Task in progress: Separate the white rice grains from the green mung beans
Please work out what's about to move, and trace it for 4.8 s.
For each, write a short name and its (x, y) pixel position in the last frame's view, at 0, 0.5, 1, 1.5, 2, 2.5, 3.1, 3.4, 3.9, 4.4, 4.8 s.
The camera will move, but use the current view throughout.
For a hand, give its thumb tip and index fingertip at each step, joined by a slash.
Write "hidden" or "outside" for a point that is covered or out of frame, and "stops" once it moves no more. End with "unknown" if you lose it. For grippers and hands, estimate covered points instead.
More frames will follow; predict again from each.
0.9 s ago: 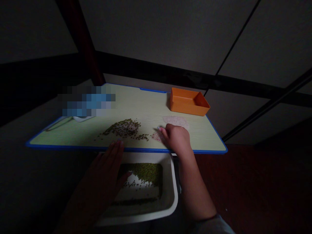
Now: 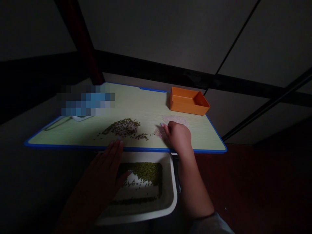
clear pink plastic protractor: (160, 131) (157, 137) (157, 132) (156, 135) (153, 138) (154, 139) (154, 135) (154, 134) (154, 133) (159, 129) (159, 129)
right hand: (164, 125)/(167, 131) (159, 129)/(164, 136) (161, 126)/(165, 131) (157, 129)/(162, 136) (154, 130)/(160, 137) (155, 132)/(161, 139) (156, 128)/(161, 133) (157, 128)/(162, 134) (156, 127)/(161, 132) (163, 122)/(166, 129) (161, 123)/(165, 128)

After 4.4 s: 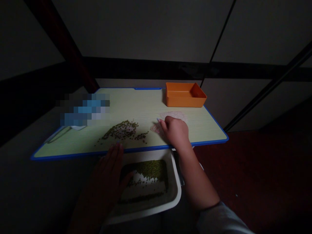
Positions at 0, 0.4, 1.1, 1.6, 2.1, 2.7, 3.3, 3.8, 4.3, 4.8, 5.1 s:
clear pink plastic protractor: (157, 127) (157, 127) (169, 125) (176, 124) (164, 128) (153, 130) (156, 126) (163, 122) (144, 139) (144, 139) (148, 137)
right hand: (160, 120)/(164, 126) (158, 121)/(163, 125) (174, 115)/(174, 123) (181, 114)/(183, 115) (167, 123)/(168, 125) (156, 130)/(151, 125) (160, 128)/(156, 123) (169, 123)/(164, 119) (152, 139)/(137, 135) (150, 139)/(138, 136) (155, 136)/(143, 133)

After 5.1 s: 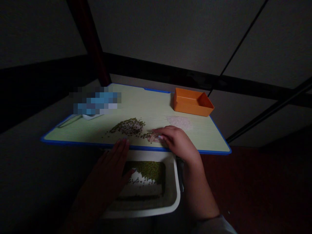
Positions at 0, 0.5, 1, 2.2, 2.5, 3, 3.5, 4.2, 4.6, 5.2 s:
clear pink plastic protractor: (155, 136) (155, 139) (157, 138) (153, 140) (153, 141) (155, 138) (155, 139) (162, 135) stops
right hand: (162, 137)/(151, 132) (163, 139)/(152, 135) (165, 138)/(154, 133) (159, 138)/(149, 135) (158, 139)/(147, 136) (161, 139)/(158, 140) (157, 141)/(157, 145) (167, 135)/(167, 138) (164, 137)/(166, 141) (164, 136)/(164, 138)

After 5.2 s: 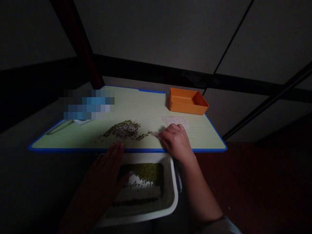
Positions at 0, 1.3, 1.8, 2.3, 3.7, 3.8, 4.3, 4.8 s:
clear pink plastic protractor: (156, 135) (156, 117) (159, 123) (147, 117) (165, 118) (165, 119) (164, 121) (156, 121)
right hand: (159, 137)/(160, 139) (160, 115)/(162, 114) (160, 120)/(161, 120) (149, 114)/(150, 115) (164, 115)/(166, 114) (165, 117)/(166, 116) (164, 119)/(165, 115) (155, 118)/(156, 119)

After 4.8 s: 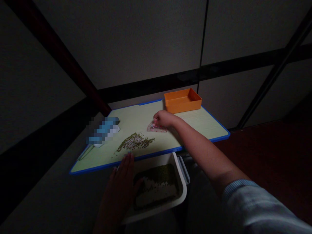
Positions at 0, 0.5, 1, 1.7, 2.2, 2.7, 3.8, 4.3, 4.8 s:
clear pink plastic protractor: (156, 127) (154, 135) (159, 137) (170, 133) (170, 135) (169, 137) (169, 143) (167, 136) (169, 136)
right hand: (155, 125)/(156, 126) (150, 133)/(152, 133) (156, 135)/(156, 134) (168, 133)/(169, 130) (167, 135)/(168, 133) (166, 138)/(167, 135) (164, 148)/(167, 142) (167, 134)/(167, 133) (169, 135)/(168, 134)

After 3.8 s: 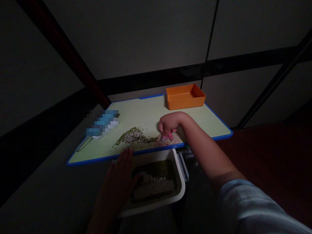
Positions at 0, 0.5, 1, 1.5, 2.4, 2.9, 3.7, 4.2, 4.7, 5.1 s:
clear pink plastic protractor: (169, 139) (167, 131) (169, 132) (167, 131) (169, 135) stops
right hand: (163, 143)/(167, 137) (167, 129)/(167, 129) (168, 131)/(168, 130) (167, 129)/(166, 129) (167, 134)/(167, 132) (165, 140)/(168, 135) (166, 134)/(167, 133) (165, 135)/(167, 134) stops

